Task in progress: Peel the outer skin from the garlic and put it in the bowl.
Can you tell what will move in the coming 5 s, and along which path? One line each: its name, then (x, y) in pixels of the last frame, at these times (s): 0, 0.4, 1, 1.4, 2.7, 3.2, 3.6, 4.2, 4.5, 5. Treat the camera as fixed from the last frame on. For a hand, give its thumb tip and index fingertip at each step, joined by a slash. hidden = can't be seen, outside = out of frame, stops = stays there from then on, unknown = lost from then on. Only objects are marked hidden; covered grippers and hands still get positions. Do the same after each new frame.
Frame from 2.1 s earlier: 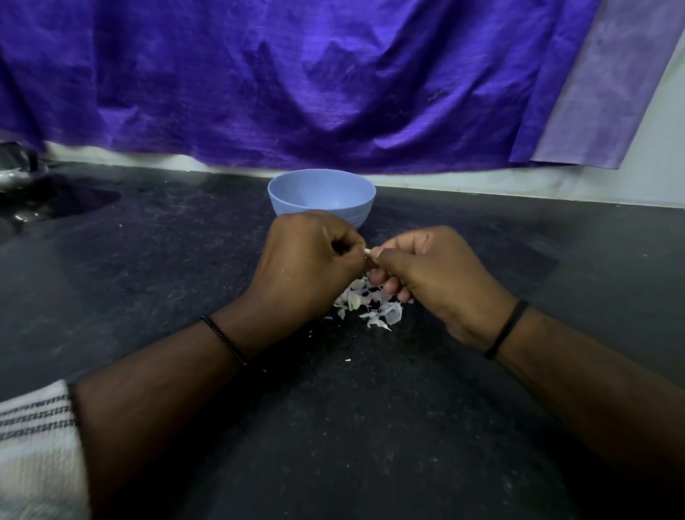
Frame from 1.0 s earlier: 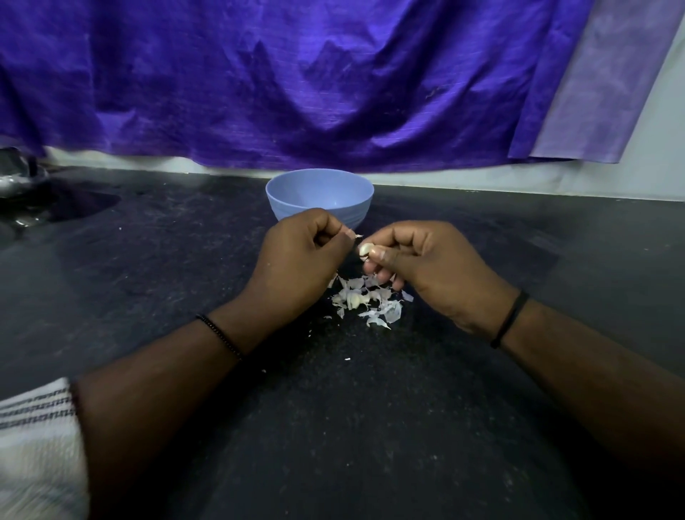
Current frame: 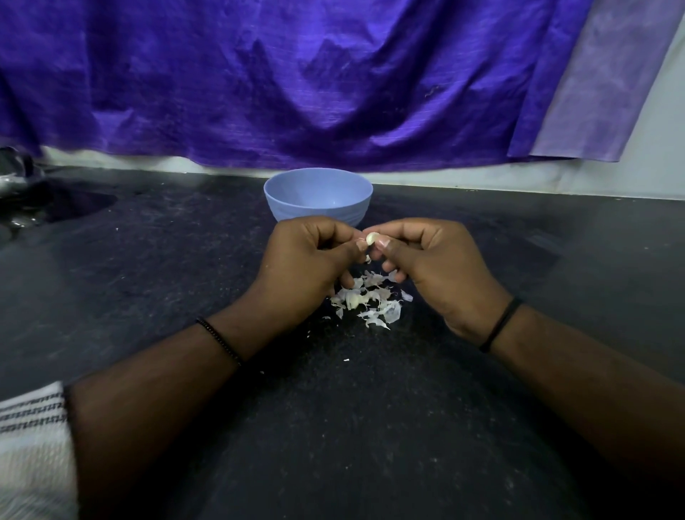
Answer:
small garlic clove: (371, 239) (370, 243) (364, 244) hidden (371, 241) (363, 251) (369, 244) (367, 240) (368, 241) (368, 247)
left hand: (361, 243)/(369, 245) (360, 247)/(363, 253) (359, 246)/(360, 256) (363, 252)/(364, 259) (368, 248)/(370, 241) (359, 252)/(361, 258) (359, 247)/(362, 254) (365, 248)/(366, 252) (366, 252)/(368, 253) (364, 254)/(370, 257)
right hand: (376, 238)/(365, 233) (376, 242)/(361, 239) (372, 229)/(355, 251) (369, 239)/(362, 262) (379, 234)/(375, 234) (373, 245)/(367, 249) (377, 237)/(371, 242) (370, 240)/(369, 228) (375, 242)/(371, 244) (368, 250)/(370, 251)

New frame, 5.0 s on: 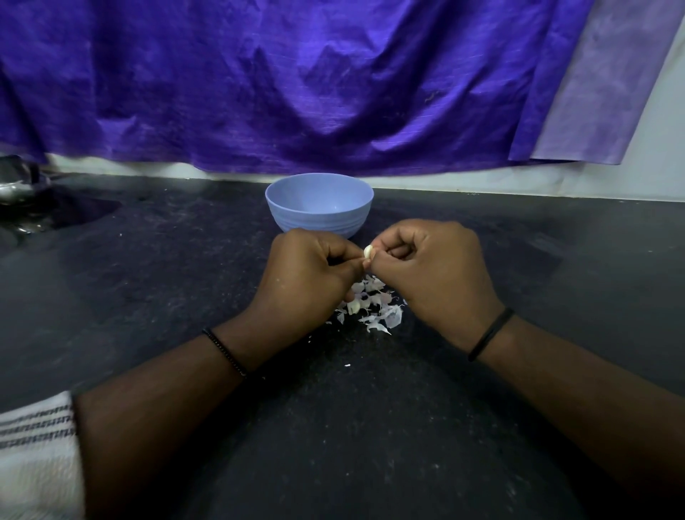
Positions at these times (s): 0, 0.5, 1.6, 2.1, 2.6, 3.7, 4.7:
small garlic clove: (368, 252) (368, 251) (367, 245) (361, 238) (366, 244) stops
left hand: (365, 259)/(370, 262) (364, 258)/(369, 263) (360, 244)/(376, 247) (354, 238)/(367, 244) (357, 240)/(366, 251) (362, 240)/(374, 249) (361, 249)/(371, 265)
right hand: (369, 255)/(371, 255) (370, 252)/(374, 253) (370, 243)/(374, 248) (381, 243)/(374, 255) (371, 241)/(369, 247) (375, 248)/(370, 250) (381, 248)/(383, 251)

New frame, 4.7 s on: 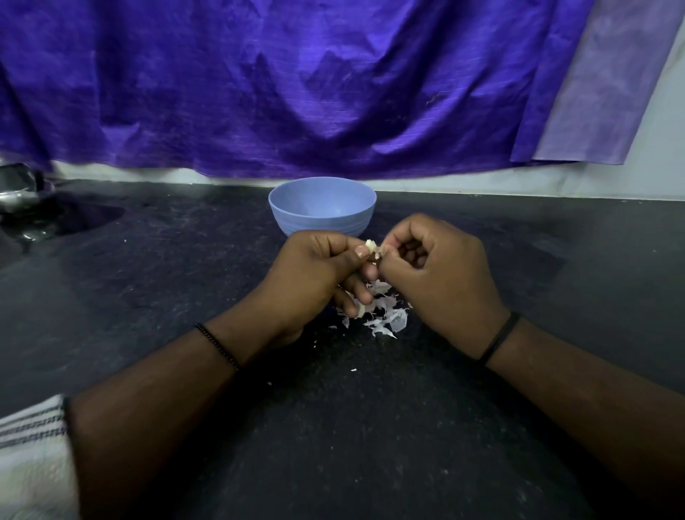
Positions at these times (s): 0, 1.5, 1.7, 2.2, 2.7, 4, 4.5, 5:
left hand: (365, 252)/(375, 268) (366, 255)/(378, 264) (363, 253)/(373, 265) (367, 245)/(380, 265) (368, 242)/(382, 258) (363, 241)/(372, 238) (357, 242)/(364, 253) (357, 247)/(364, 260)
right hand: (385, 252)/(387, 254) (376, 252)/(375, 257) (377, 250)/(376, 253) (379, 246)/(380, 249) (380, 245)/(382, 245) (374, 245)/(376, 243) (378, 245)/(374, 242) (379, 247)/(377, 249)

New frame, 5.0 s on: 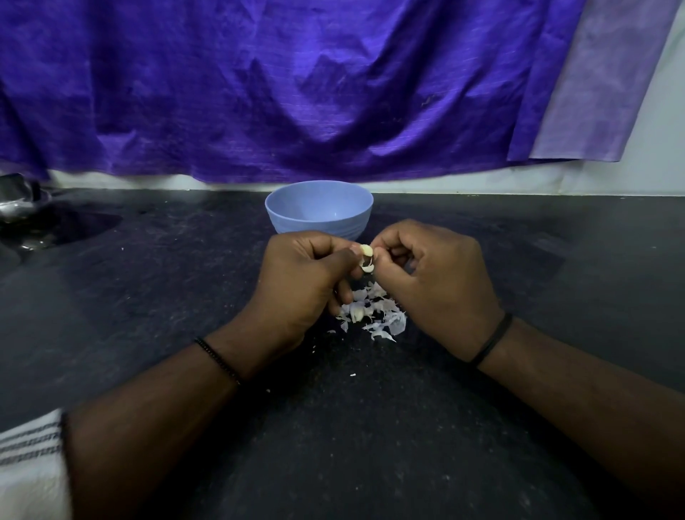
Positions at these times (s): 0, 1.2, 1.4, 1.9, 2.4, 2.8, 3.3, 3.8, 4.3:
small garlic clove: (366, 250) (369, 262) (372, 258) (368, 255) (354, 244) (353, 245) (363, 251) (350, 204) hidden
left hand: (355, 251)/(362, 264) (359, 254)/(365, 259) (369, 256)/(371, 255) (357, 248)/(366, 255) (346, 241)/(357, 249) (343, 240)/(356, 250) (351, 245)/(360, 265) (334, 250)/(330, 265) (310, 239)/(315, 251)
right hand: (377, 250)/(375, 252) (373, 266)/(376, 269) (374, 260)/(376, 265) (374, 258)/(374, 261) (390, 250)/(383, 260) (369, 257)/(376, 250) (373, 249)/(371, 249) (352, 202)/(352, 203) (323, 226)/(327, 220)

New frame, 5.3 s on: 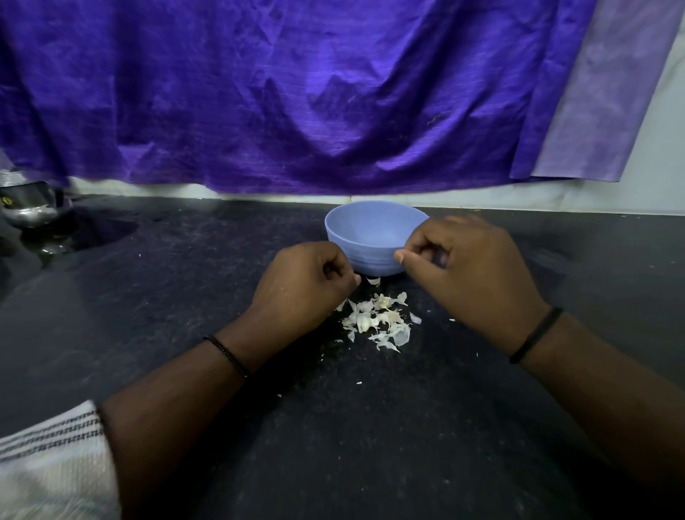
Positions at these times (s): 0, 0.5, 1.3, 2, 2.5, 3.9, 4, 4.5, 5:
small garlic clove: (374, 282) hidden hidden (377, 272) (378, 278) (384, 264) (383, 262) (392, 280) (389, 277)
left hand: (355, 274)/(346, 282) (336, 280)/(354, 282) (359, 266)/(361, 264) (375, 274)/(374, 278) (371, 277)/(372, 283) (372, 263)/(375, 271) (373, 261)/(374, 266) (364, 251)/(338, 273) (368, 282)/(374, 270)
right hand: (399, 252)/(413, 261) (380, 287)/(357, 270) (391, 262)/(394, 254) (380, 276)/(379, 272) (377, 279)/(378, 276) (388, 264)/(381, 262) (388, 260)/(379, 260) (401, 272)/(389, 272) (397, 273)/(389, 270)

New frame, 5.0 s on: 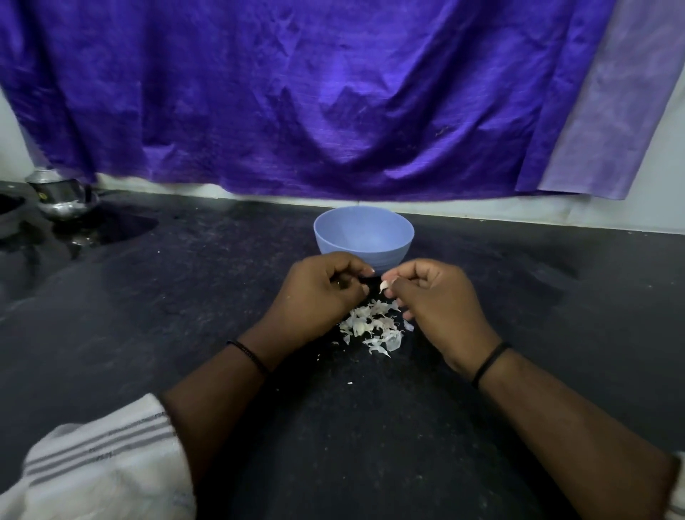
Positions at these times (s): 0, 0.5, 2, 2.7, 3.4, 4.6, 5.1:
small garlic clove: (384, 285) (383, 275) (388, 279) (385, 276) (382, 264) (410, 242) (401, 246)
left hand: (364, 289)/(371, 277) (379, 285)/(376, 282) (382, 285)/(377, 274) (379, 276)/(376, 274) (373, 264)/(371, 261) (382, 265)/(381, 263) (377, 264)/(385, 263)
right hand: (392, 281)/(384, 279) (387, 276)/(386, 270) (390, 275)/(384, 282) (383, 275)/(377, 281) (382, 272)/(380, 262) (407, 249)/(409, 236) (403, 253)/(400, 241)

